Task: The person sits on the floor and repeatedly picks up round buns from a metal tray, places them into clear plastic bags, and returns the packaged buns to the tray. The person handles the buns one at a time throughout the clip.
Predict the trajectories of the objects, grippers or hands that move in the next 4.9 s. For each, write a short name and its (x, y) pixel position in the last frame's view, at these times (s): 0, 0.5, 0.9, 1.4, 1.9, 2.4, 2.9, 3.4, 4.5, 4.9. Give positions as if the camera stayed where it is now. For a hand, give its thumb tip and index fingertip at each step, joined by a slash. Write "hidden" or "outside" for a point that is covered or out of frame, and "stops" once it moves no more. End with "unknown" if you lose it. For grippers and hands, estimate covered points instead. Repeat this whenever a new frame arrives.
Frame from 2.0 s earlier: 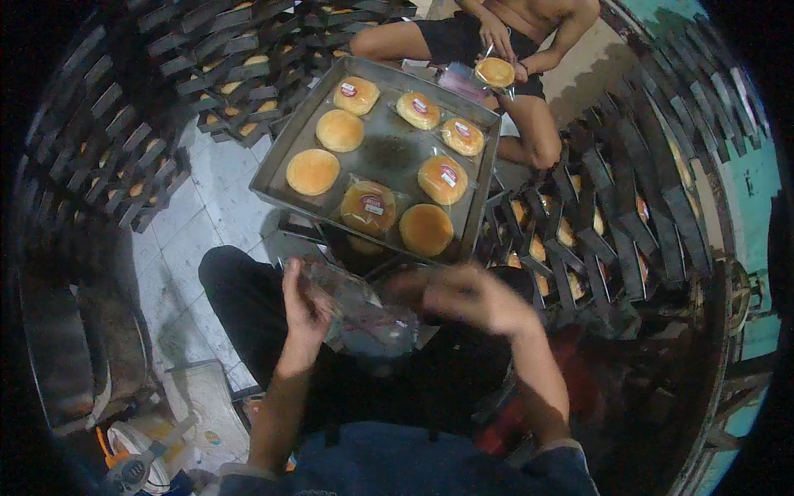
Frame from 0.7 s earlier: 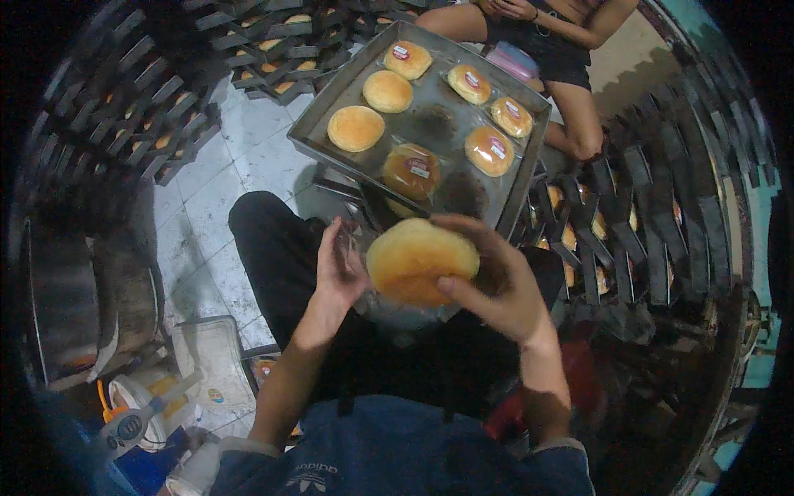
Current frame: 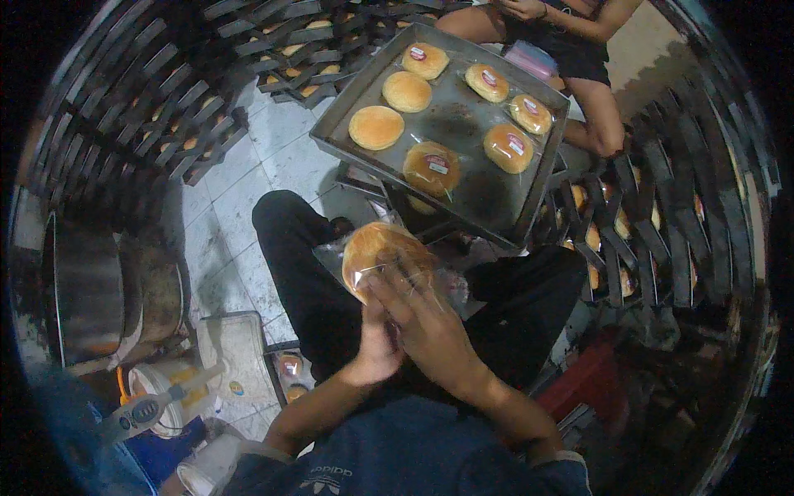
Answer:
round golden bun: (383, 262) (335, 219) (330, 249) (303, 271) (293, 288) (306, 270) (318, 293) (500, 198) (491, 204) (491, 204)
clear plastic bag: (371, 260) (344, 241) (331, 263) (302, 292) (290, 284) (307, 276) (322, 294) (500, 198) (492, 204) (492, 204)
left hand: (356, 263)/(379, 242) (278, 240)/(336, 202) (272, 234)/(321, 201) (247, 259)/(298, 227) (255, 287)/(256, 272) (268, 295)/(273, 302) (286, 299)/(294, 304) (296, 243)/(299, 240) (410, 283)/(409, 268) (388, 253)/(385, 249)
right hand: (394, 321)/(379, 283) (370, 331)/(365, 302) (377, 372)/(379, 354) (341, 310)/(333, 301) (308, 276)/(308, 266) (327, 296)/(331, 285) (356, 295)/(343, 267) (496, 194)/(526, 173) (413, 314)/(409, 288) (457, 335)/(442, 313)

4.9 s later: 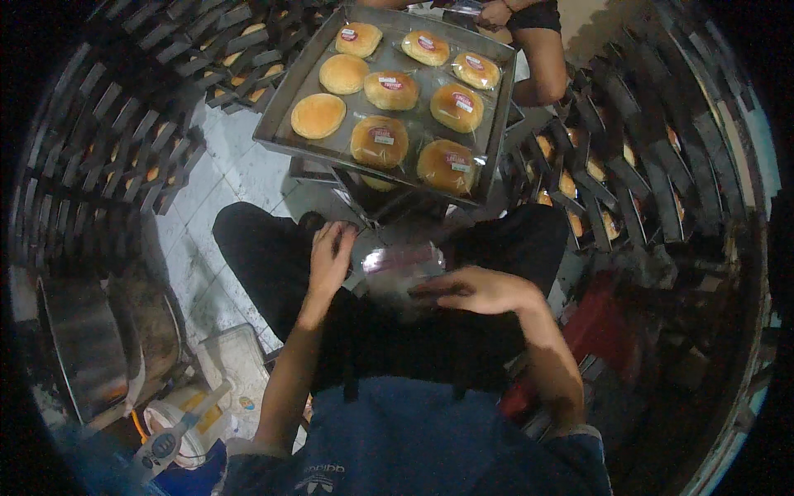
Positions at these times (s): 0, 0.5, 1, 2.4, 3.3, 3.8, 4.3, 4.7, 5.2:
round golden bun: (318, 115) (318, 115) (318, 115) (333, 114) (335, 253) (256, 220) (263, 218) (255, 244) (259, 284)
clear plastic bag: (397, 273) (398, 296) (374, 261) (315, 195) (327, 256) (272, 238) (281, 241) (265, 261) (260, 295)
left hand: (357, 238)/(354, 234) (375, 248)/(388, 256) (328, 233)/(341, 224) (285, 180)/(306, 175) (291, 246)/(295, 215) (237, 246)/(260, 202) (217, 263)/(260, 201) (212, 258)/(243, 215) (209, 293)/(246, 261)
right hand: (439, 308)/(419, 288) (424, 315)/(394, 288) (360, 285)/(335, 251) (338, 131)/(327, 82) (351, 302)/(351, 239) (340, 361)/(309, 337) (332, 330)/(316, 305) (430, 428)/(412, 423) (296, 315)/(280, 308)

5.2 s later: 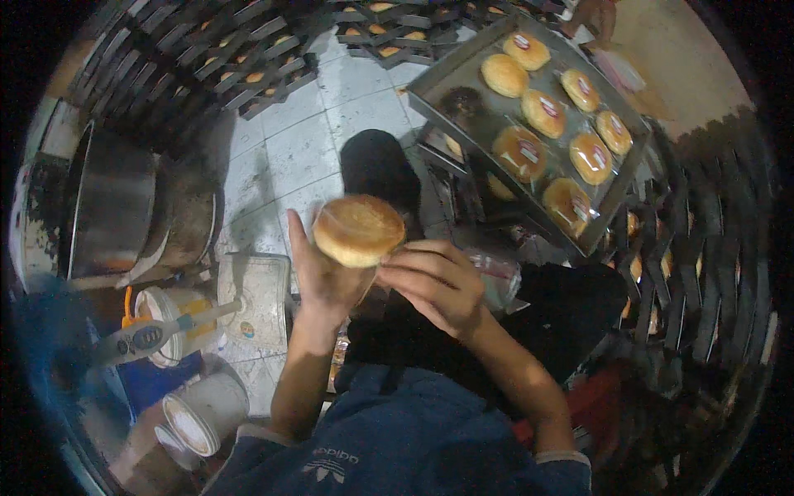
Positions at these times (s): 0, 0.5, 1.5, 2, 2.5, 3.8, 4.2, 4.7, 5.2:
round golden bun: (359, 229) (371, 244) (378, 255) (481, 107) (458, 102) stops
clear plastic bag: (356, 241) (369, 240) (383, 255) (481, 109) (458, 102) stops
clear plastic bag: hidden hidden hidden hidden hidden (498, 283) (484, 285) (504, 283) (465, 228)
left hand: (294, 214)/(346, 200) (332, 220)/(333, 211) (337, 257)/(336, 277) (288, 238)/(291, 239) (421, 194)/(427, 197) (487, 244)/(485, 252) (472, 244)/(466, 258) (456, 236)/(488, 217) (406, 147)/(426, 154)
right hand: (392, 278)/(389, 265) (393, 234)/(390, 224) (404, 289)/(402, 259) (461, 131)/(499, 97) (478, 160)/(478, 138) (518, 304)/(506, 277) (484, 327)/(479, 291) (487, 306)/(487, 264) (537, 255)/(517, 235)

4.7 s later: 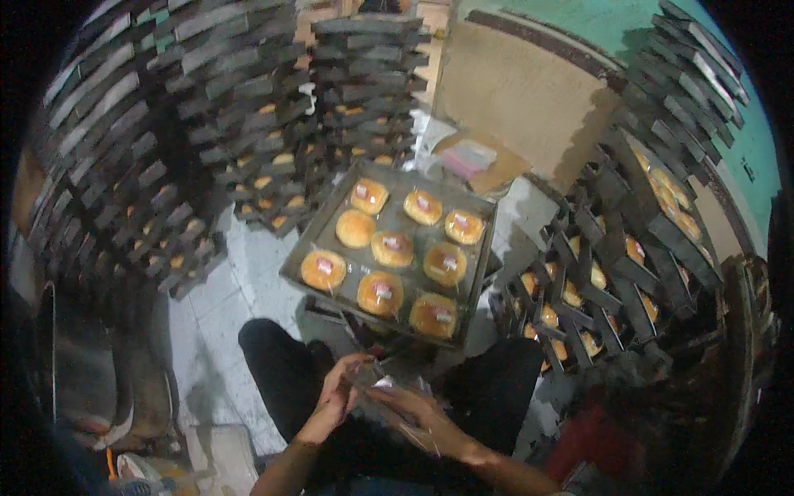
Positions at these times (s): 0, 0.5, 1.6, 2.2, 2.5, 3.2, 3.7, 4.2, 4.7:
round golden bun: (356, 228) (356, 228) (366, 233) (354, 238) (413, 261) (487, 360) (409, 338) (361, 342) (244, 329)
clear plastic bag: (388, 399) (349, 368) (321, 293) (310, 284) (339, 296) (406, 306) (387, 318) (343, 332) (254, 346)
left hand: (333, 379)/(360, 356) (289, 322)/(306, 322) (285, 267)/(300, 275) (288, 253)/(306, 258) (313, 249)/(334, 259) (364, 249)/(387, 266) (344, 293)/(383, 274) (323, 352)/(348, 309) (226, 349)/(253, 312)
right hand: (382, 420)/(369, 390) (394, 372)/(377, 363) (352, 225)/(369, 214) (367, 250)/(374, 224) (440, 273)/(442, 223) (493, 361)/(511, 308) (407, 382)/(405, 355) (378, 393)/(363, 359) (300, 432)/(291, 407)

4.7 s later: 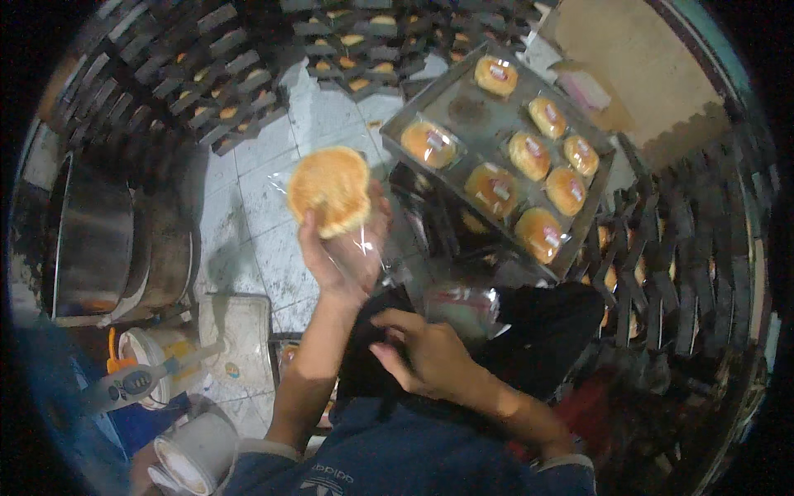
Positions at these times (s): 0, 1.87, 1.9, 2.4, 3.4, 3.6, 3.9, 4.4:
round golden bun: (330, 191) (343, 273) (344, 259) (370, 299) (466, 119) (471, 121) (471, 121) (461, 123)
clear plastic bag: (337, 216) (343, 272) (344, 254) (373, 298) (466, 119) (471, 121) (471, 121) (461, 123)
left hand: (301, 214)/(341, 170) (304, 249)/(306, 245) (297, 242)/(301, 239) (332, 305)/(336, 324) (354, 187)/(356, 191) (380, 165)/(380, 160) (390, 134)/(391, 114) (394, 121)/(395, 113)
right hand: (378, 340)/(374, 306) (364, 247)/(365, 236) (367, 245)/(369, 234) (422, 282)/(434, 267) (480, 118)/(495, 130) (492, 100)/(502, 73) (481, 106)/(487, 67) (559, 243)/(587, 246)

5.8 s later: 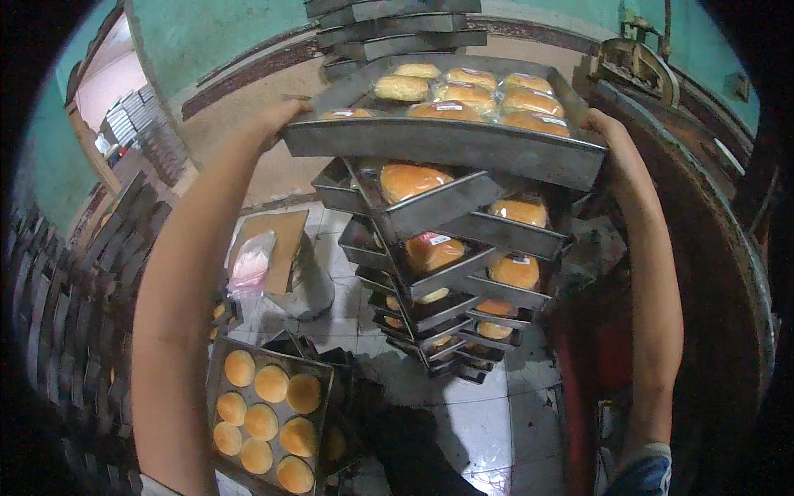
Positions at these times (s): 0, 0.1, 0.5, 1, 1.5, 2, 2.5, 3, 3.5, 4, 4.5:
round golden bun: hidden hidden hidden (297, 436) (297, 436) (297, 436) (297, 436) (303, 433) (325, 427) outside outside
left hand: (311, 106)/(315, 108) (304, 96)/(311, 99) (284, 425)/(290, 421) outside outside outside outside outside outside outside/(277, 492) outside/(285, 486)
right hand: (582, 118)/(571, 131) (593, 109)/(581, 116) (375, 489)/(378, 481) outside outside outside outside (295, 436)/(285, 419) (332, 435)/(309, 419) outside/(255, 485) outside

